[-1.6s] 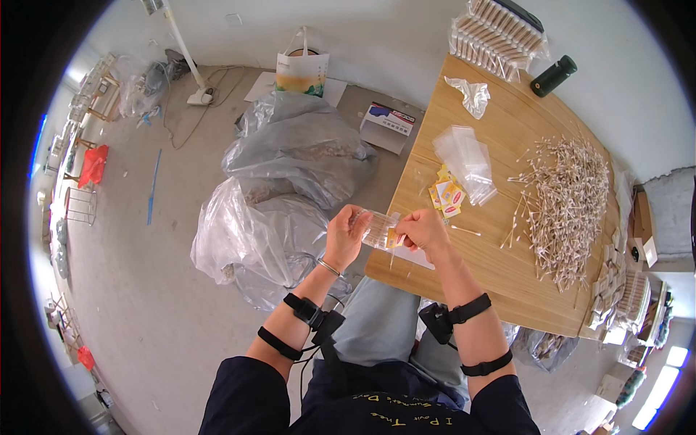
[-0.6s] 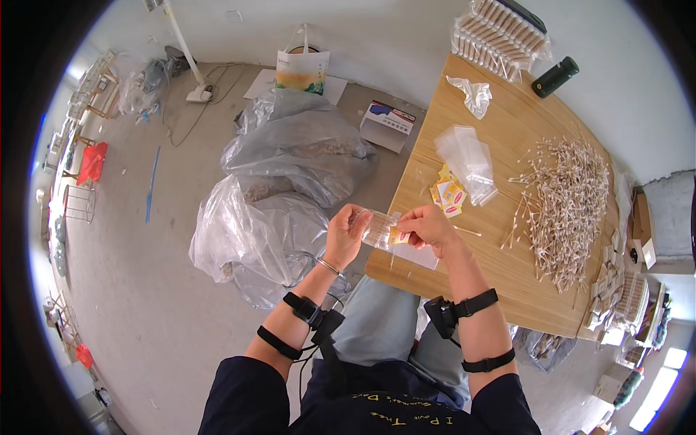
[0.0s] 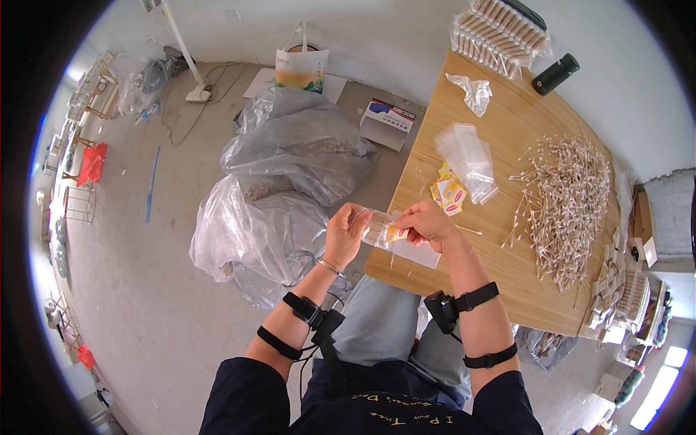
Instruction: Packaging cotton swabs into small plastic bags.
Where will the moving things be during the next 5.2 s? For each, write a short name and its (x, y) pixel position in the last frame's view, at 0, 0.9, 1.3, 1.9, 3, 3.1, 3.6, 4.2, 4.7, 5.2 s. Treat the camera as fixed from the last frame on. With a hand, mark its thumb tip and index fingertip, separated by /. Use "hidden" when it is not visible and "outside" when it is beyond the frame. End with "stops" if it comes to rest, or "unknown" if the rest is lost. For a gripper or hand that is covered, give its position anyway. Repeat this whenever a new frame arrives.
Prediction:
small clear plastic bag: (375, 228) (375, 228) (375, 227) (369, 224) (357, 221) stops
small bunch of cotton swabs: (375, 229) (376, 229) (376, 228) (377, 226) (459, 272) (474, 267) (471, 261) (470, 252) (469, 252) (466, 257)
yellow label card: (396, 233) (396, 244) (395, 246) (449, 236) (449, 236) (449, 236) (450, 210) stops
left hand: (370, 212)/(363, 216) (366, 210)/(364, 217) (368, 211)/(363, 216) (356, 207)/(361, 207) (374, 226)/(376, 210) (418, 253)/(427, 236) (440, 242)/(447, 212) (442, 262)/(454, 233) (438, 261)/(452, 236) (443, 259)/(456, 240)
right hand: (396, 223)/(398, 225) (397, 233)/(398, 236) (397, 236)/(397, 238) (380, 241)/(387, 221) (465, 282)/(462, 273) (480, 279)/(478, 269) (475, 272)/(478, 260) (449, 265)/(475, 237) (447, 266)/(475, 237) (445, 268)/(475, 243)

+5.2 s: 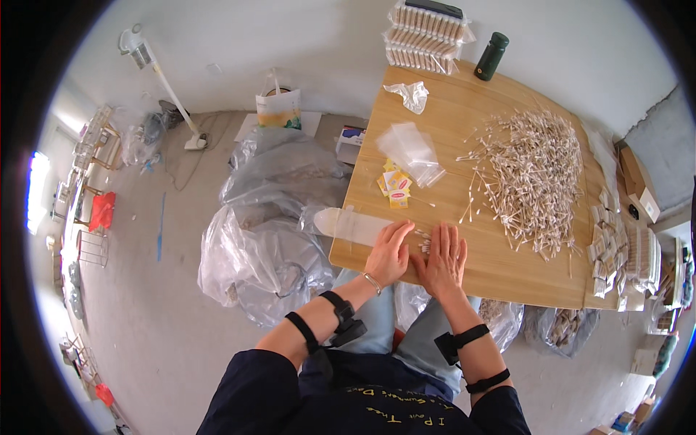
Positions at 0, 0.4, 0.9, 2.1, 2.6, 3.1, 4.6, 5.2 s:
small bunch of cotton swabs: (433, 243) (432, 244) (432, 244) (428, 234) (429, 241) (421, 245) (416, 240) (417, 240)
left hand: (405, 245)/(411, 224) (337, 204)/(336, 200) (345, 208)/(345, 206) (418, 245)/(423, 212) (415, 251)/(419, 217) (406, 239)/(406, 213) (397, 226)/(400, 208) (396, 223)/(401, 208)
right hand: (414, 257)/(439, 228) (415, 256)/(441, 229) (416, 258)/(441, 230) (434, 250)/(440, 223) (450, 243)/(456, 225) (399, 278)/(424, 242) (424, 242)/(431, 219) (445, 229)/(442, 213)

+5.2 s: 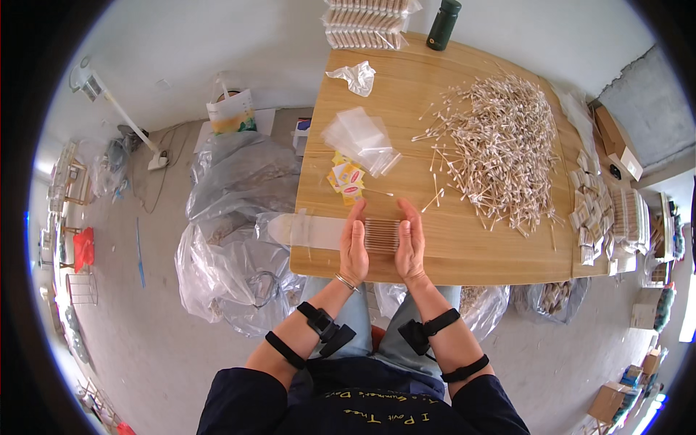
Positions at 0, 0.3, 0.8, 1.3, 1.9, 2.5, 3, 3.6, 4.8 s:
left hand: (355, 220)/(360, 201) (353, 218)/(357, 198) (355, 218)/(364, 201) (357, 216)/(365, 198) (381, 281)/(376, 250) (392, 281)/(376, 241) (396, 275)/(376, 235) (395, 270)/(373, 231) (370, 242)/(369, 218)
right hand: (408, 220)/(405, 201) (391, 223)/(390, 206) (406, 222)/(399, 205) (362, 266)/(390, 224) (375, 261)/(389, 221) (373, 260)/(389, 222) (374, 261)/(389, 222) (375, 257)/(389, 222) (363, 269)/(387, 227)

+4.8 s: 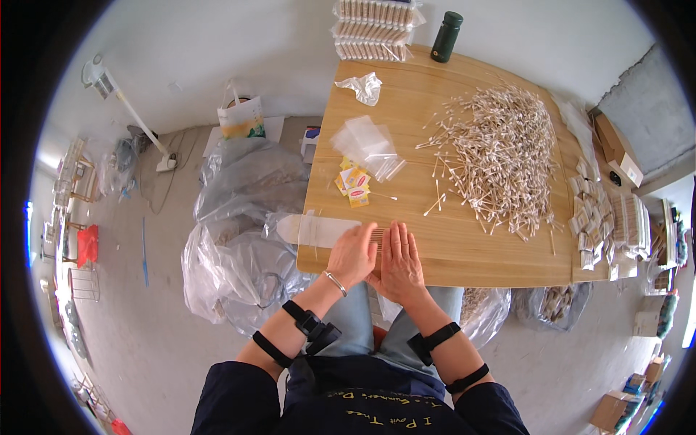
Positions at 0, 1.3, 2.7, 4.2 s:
small clear plastic bag: (287, 227) (287, 227) (290, 234) (310, 233)
small bunch of cotton swabs: (381, 238) (329, 231) (296, 233) (310, 234)
yellow label card: (360, 179) (360, 179) (360, 179) (319, 233)
left hand: (373, 244)/(372, 221) (317, 227)/(313, 202) (285, 223)/(290, 222) (295, 220)/(295, 223)
right hand: (366, 270)/(389, 230) (320, 257)/(335, 224) (284, 259)/(307, 222) (326, 230)/(332, 233)

